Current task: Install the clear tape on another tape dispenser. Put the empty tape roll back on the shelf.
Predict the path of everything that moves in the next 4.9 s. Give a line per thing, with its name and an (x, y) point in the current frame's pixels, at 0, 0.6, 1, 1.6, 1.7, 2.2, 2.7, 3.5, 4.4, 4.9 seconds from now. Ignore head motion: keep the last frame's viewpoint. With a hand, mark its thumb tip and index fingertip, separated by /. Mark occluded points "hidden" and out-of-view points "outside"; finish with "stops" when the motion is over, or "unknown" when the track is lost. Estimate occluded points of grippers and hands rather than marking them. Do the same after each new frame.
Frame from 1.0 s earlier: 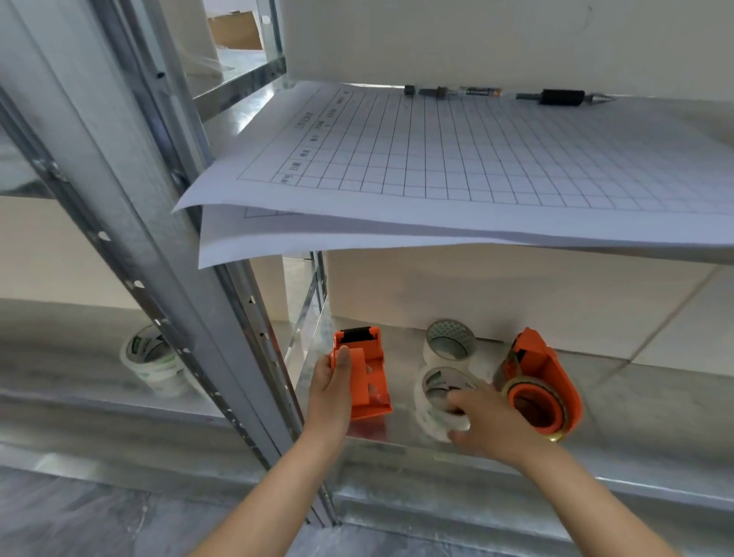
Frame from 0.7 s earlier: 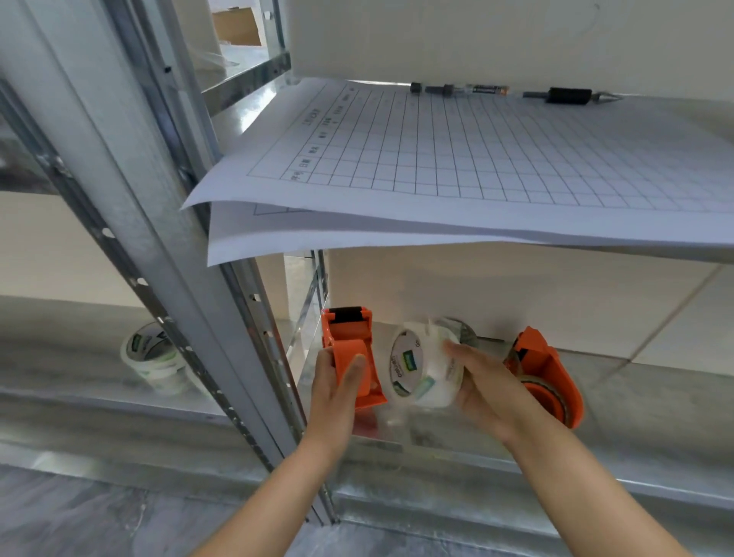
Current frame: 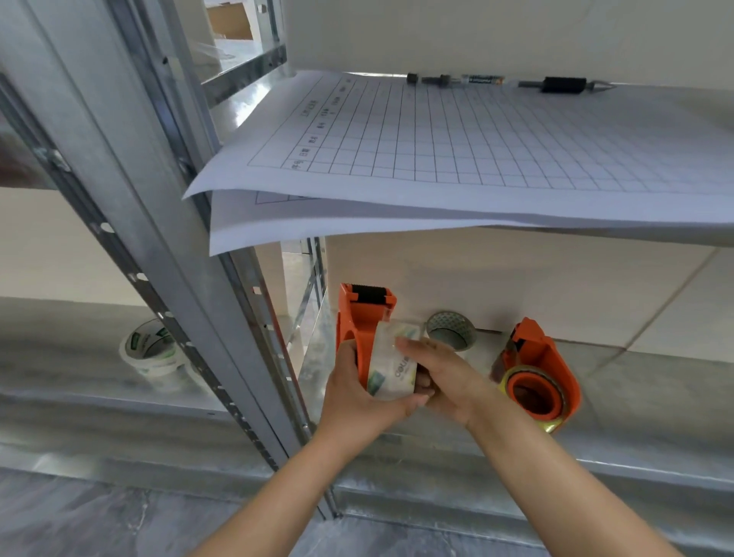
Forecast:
orange tape dispenser: (362, 331) (382, 334) (401, 374) (404, 360) (405, 360) (392, 360) (401, 353) (387, 353) stops
clear tape roll: (393, 361) (391, 370) (396, 378) (399, 396) (402, 398) (366, 372) (381, 369) (374, 371) stops
empty tape roll: (450, 333) (450, 333) (450, 333) (450, 333) (450, 333) (450, 333) (450, 333) (450, 333) (482, 320) (532, 338)
left hand: (432, 401)/(389, 340) (427, 403)/(398, 354) (438, 423)/(398, 372) (428, 433)/(401, 387) (431, 435)/(403, 386) (403, 384)/(371, 367) (363, 348)/(374, 363) (418, 342)/(413, 317) (481, 329)/(449, 303) (520, 359)/(489, 312)
right hand: (390, 342)/(391, 356) (386, 346)/(408, 348) (399, 306)/(407, 315) (435, 274)/(445, 281) (424, 288)/(435, 295) (403, 365)/(373, 377) (409, 372)/(409, 359) (458, 360)/(471, 340) (450, 348)/(469, 319) (493, 356)/(541, 330)

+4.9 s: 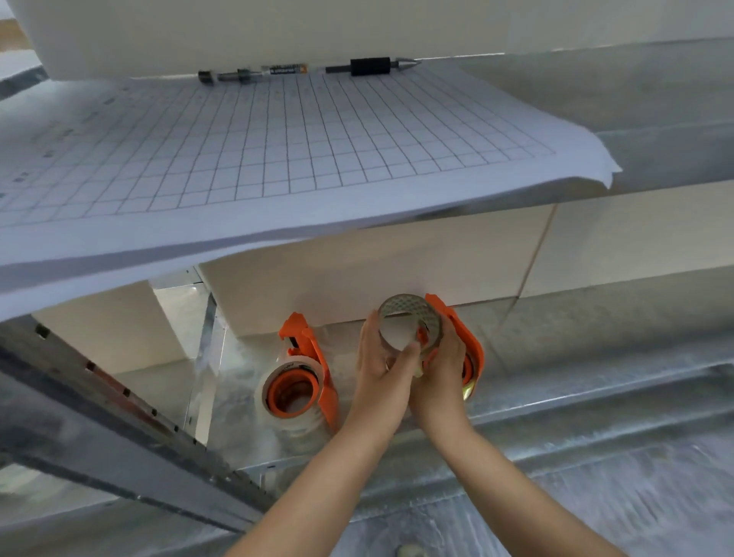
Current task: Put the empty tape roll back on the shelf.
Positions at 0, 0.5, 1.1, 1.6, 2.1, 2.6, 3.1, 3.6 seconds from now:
empty tape roll: (408, 325) (471, 367) outside outside outside outside outside outside
left hand: (415, 341)/(381, 303) (474, 388)/(458, 335) outside/(724, 367) outside outside outside outside outside
right hand: (391, 346)/(432, 306) (445, 392)/(509, 358) outside outside outside outside outside outside

